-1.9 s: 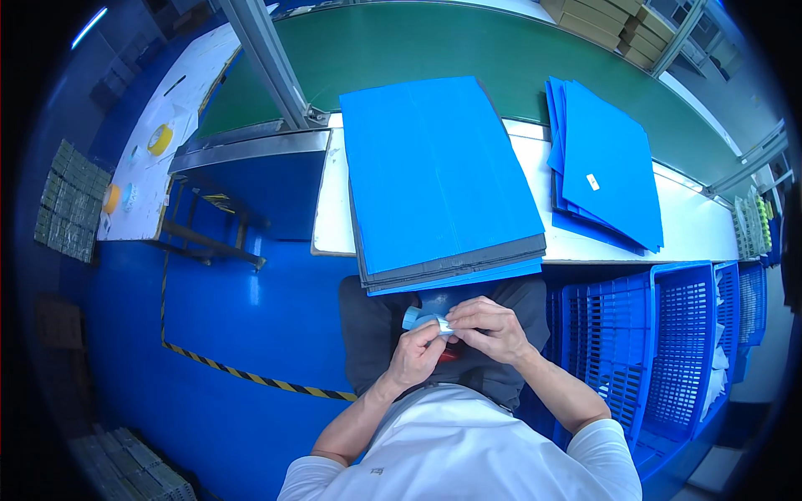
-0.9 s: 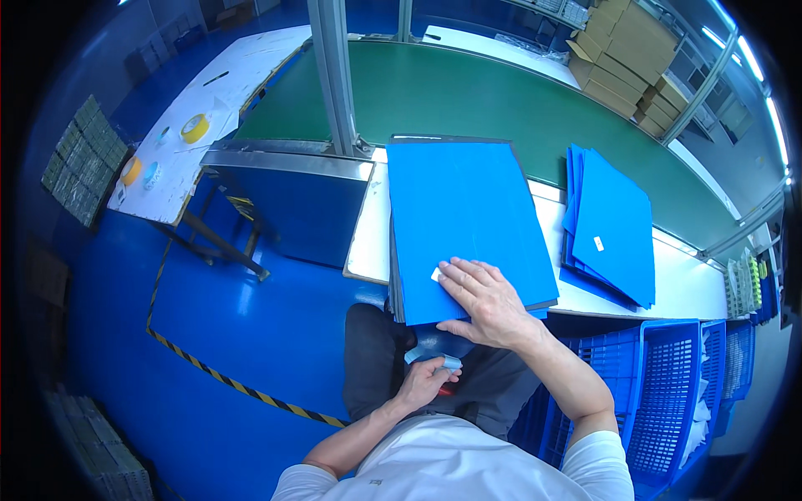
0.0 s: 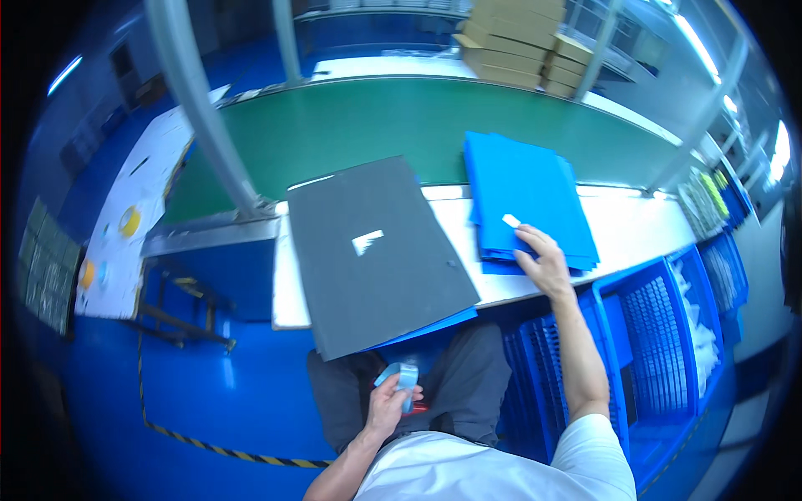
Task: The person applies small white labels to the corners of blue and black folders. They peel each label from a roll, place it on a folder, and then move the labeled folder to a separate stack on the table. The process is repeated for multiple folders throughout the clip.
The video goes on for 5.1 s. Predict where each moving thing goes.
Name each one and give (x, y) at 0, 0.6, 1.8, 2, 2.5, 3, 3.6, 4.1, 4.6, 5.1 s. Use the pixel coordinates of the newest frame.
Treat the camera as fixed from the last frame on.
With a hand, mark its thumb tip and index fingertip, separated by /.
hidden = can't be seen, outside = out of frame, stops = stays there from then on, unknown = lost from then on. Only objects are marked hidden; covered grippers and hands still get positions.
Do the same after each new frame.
light blue label backing strip: (403, 377) (415, 389) (418, 384) (417, 382) (397, 379) (403, 382) (404, 385) (403, 379) (404, 370) (420, 380)
black folder with torn white sticker: (376, 250) (376, 250) (376, 250) (376, 250) (376, 250) (376, 250) (376, 250) (377, 242) (535, 192) (531, 194)
small white label: hidden hidden (423, 378) (420, 376) (408, 380) (412, 380) (335, 315) (363, 303) (515, 218) (506, 219)
left hand: (408, 391)/(411, 377) (410, 396)/(419, 388) (423, 395)/(428, 386) (421, 392)/(426, 387) (410, 391)/(420, 381) (410, 391)/(420, 387) (412, 392)/(421, 385) (409, 387)/(419, 380) (411, 386)/(417, 373) (421, 396)/(430, 387)
right hand: (519, 252)/(517, 234) (432, 381)/(423, 367) (431, 370)/(423, 363) (433, 373)/(423, 363) (421, 391)/(416, 377) (423, 383)/(419, 376) (352, 329)/(344, 312) (402, 331)/(382, 312) (527, 248)/(523, 230) (434, 372)/(422, 362)

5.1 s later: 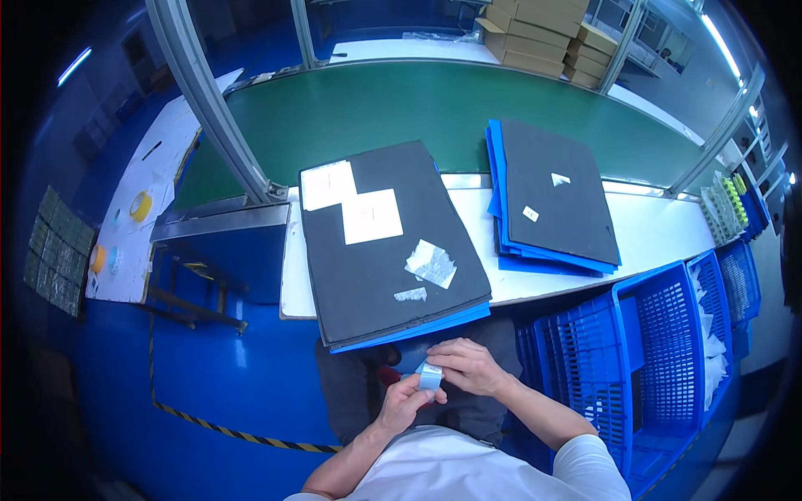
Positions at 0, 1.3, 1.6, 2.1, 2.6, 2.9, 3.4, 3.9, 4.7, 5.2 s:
light blue label backing strip: (429, 376) (400, 371) (402, 374) (386, 378) (380, 378) (379, 377) (392, 381) (393, 380) (398, 380) (413, 381)
small white label: hidden (415, 371) (401, 366) (397, 375) (396, 376) (395, 374) (395, 377) (398, 376) (356, 298) (360, 301)
left hand: (428, 392)/(439, 383) (420, 389)/(430, 381) (406, 384)/(414, 372) (403, 387)/(414, 380) (403, 387)/(410, 380) (401, 384)/(406, 377) (400, 385)/(409, 379) (402, 386)/(411, 380) (410, 390)/(418, 386) (418, 390)/(425, 384)
right hand: (444, 368)/(433, 358) (426, 374)/(420, 368) (402, 363)/(394, 351) (407, 381)/(400, 373) (406, 385)/(397, 373) (406, 384)/(398, 372) (406, 385)/(400, 375) (410, 381)/(404, 373) (371, 323)/(362, 298) (388, 338)/(375, 291)

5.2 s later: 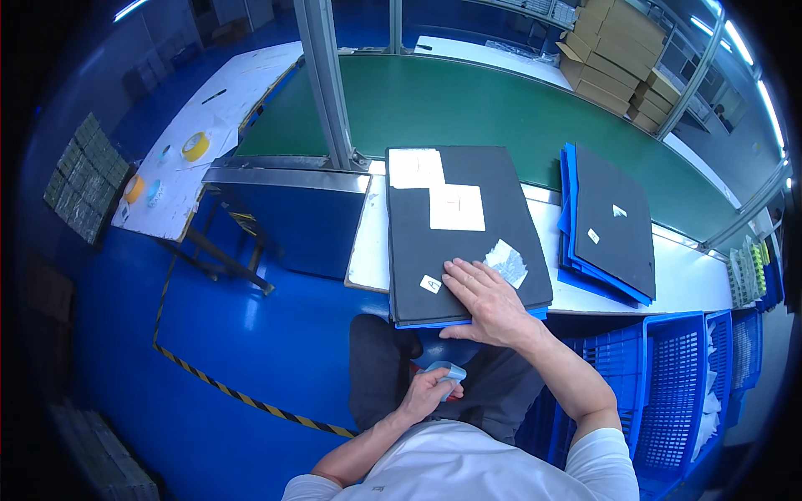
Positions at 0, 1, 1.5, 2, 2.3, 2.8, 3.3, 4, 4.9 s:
light blue label backing strip: (450, 373) (452, 377) (460, 377) (460, 374) (467, 372) (464, 372) (453, 364) (449, 370) (454, 373)
black folder with two large stickers: (464, 229) (615, 214) stops
small white label: (430, 284) (599, 236) (594, 241) stops
small white label: hidden hidden hidden hidden hidden (467, 367) (462, 368) (439, 275) (438, 306)
right hand: (448, 325)/(447, 278) (610, 262)/(611, 246) (598, 272)/(602, 255) (537, 355)/(540, 342) (482, 372)/(480, 358) (480, 371)/(476, 359) (472, 378)/(471, 365) (454, 288)/(454, 279) (452, 341)/(453, 318)

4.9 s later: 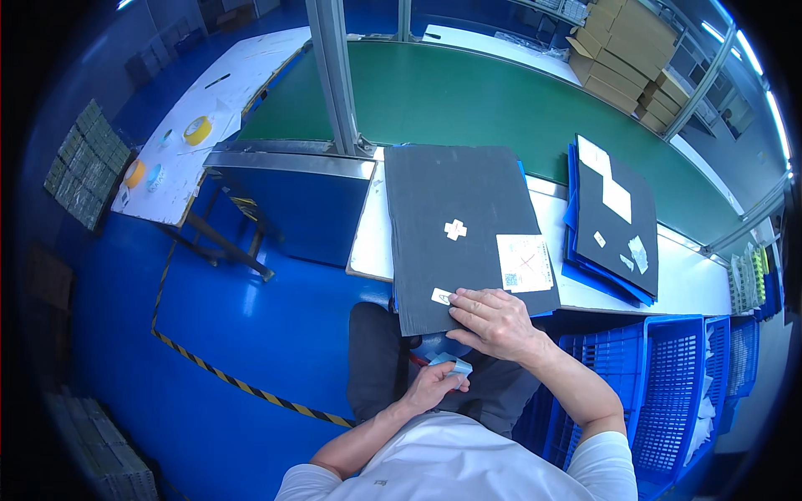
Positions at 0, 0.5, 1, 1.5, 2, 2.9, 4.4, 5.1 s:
black folder with cross-shaped sticker: (467, 233) (468, 235) (487, 212) (481, 215) (491, 169) (614, 208) stops
small white label: (441, 297) (453, 287) (464, 278) (473, 269) (498, 191) (595, 220) stops
right hand: (454, 333)/(456, 309) (425, 338)/(410, 300) (450, 312)/(436, 291) (562, 278)/(544, 251) (573, 246)/(570, 225) (526, 358)/(523, 347) (472, 373)/(471, 364) (474, 371)/(470, 363)

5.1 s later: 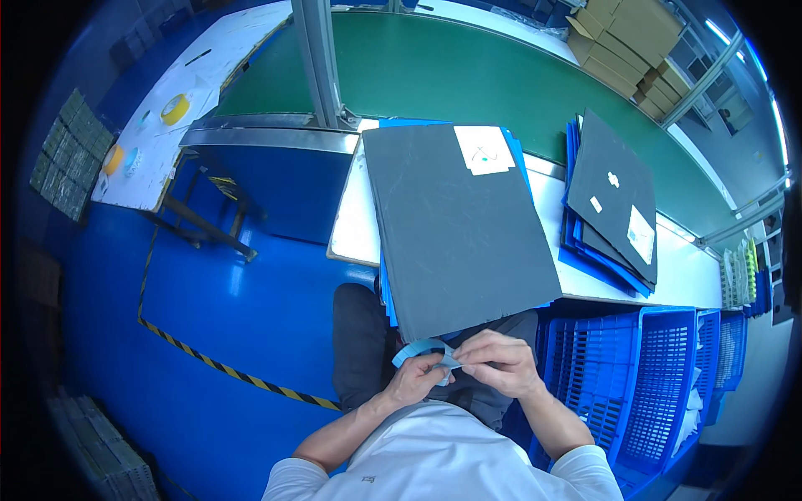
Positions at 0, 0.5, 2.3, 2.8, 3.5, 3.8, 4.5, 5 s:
light blue label backing strip: (429, 352) (435, 357) (457, 365) (441, 344) (453, 348) (443, 350) stops
blue folder: hidden hidden (461, 220) (461, 220) (461, 220) (461, 220) (470, 223) (625, 161)
small white label: (452, 359) (431, 299) (606, 222) (606, 222) (606, 222) (606, 222) (606, 222) hidden
small white label: hidden hidden (463, 353) (454, 346) (468, 343) (439, 264) (442, 284) (614, 197)
right hand: (466, 362)/(463, 355) (445, 313)/(434, 298) (474, 352)/(465, 341) (467, 361)/(464, 347) (473, 349)/(473, 343) (451, 277)/(450, 266) (464, 323)/(453, 296) (605, 239)/(612, 217)

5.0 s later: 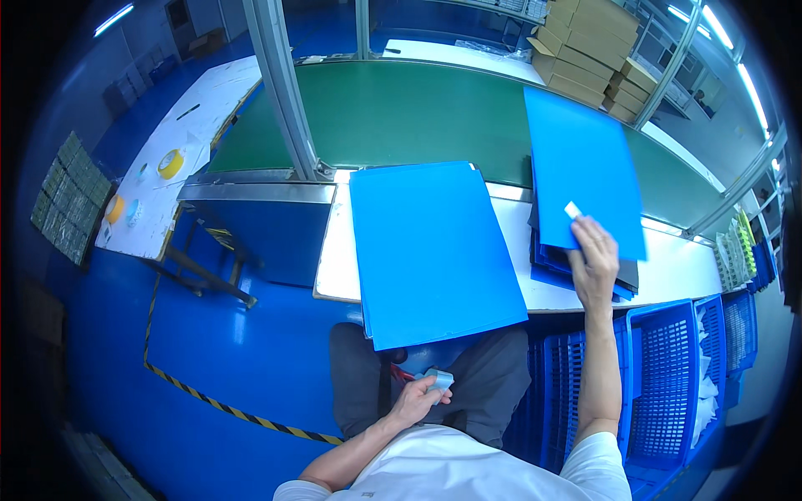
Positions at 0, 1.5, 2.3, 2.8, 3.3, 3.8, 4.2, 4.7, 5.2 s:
light blue label backing strip: (439, 380) (418, 367) (421, 375) (427, 376) (428, 376) (434, 383) (435, 385) (422, 383) (425, 369)
blue folder: (583, 173) (573, 203) (573, 203) (573, 203) (573, 203) (573, 203) (573, 203) (573, 203) hidden
blue folder: (432, 253) (432, 253) (432, 253) (432, 253) (432, 253) (436, 248) (425, 257) (632, 152) (593, 210)
small white label: (573, 210) (559, 225) (559, 225) (559, 225) (559, 225) (559, 225) (559, 225) (559, 225) hidden
small white label: hidden (433, 371) (435, 377) (407, 307) (398, 320) (409, 305) (396, 322) (660, 212) (565, 232)
left hand: (439, 391)/(449, 386) (436, 383)/(446, 377) (438, 390)/(446, 391) (434, 388)/(443, 383) (435, 386)/(444, 382) (438, 394)/(448, 390) (438, 396)/(447, 390) (424, 390)/(433, 385) (425, 381)/(432, 373)
right hand: (571, 252)/(574, 229) (447, 383)/(442, 366) (447, 382)/(443, 375) (420, 313)/(417, 305) (408, 357)/(401, 315) (418, 338)/(414, 317) (406, 353)/(404, 338) (658, 245)/(673, 242) (537, 287)/(542, 277)

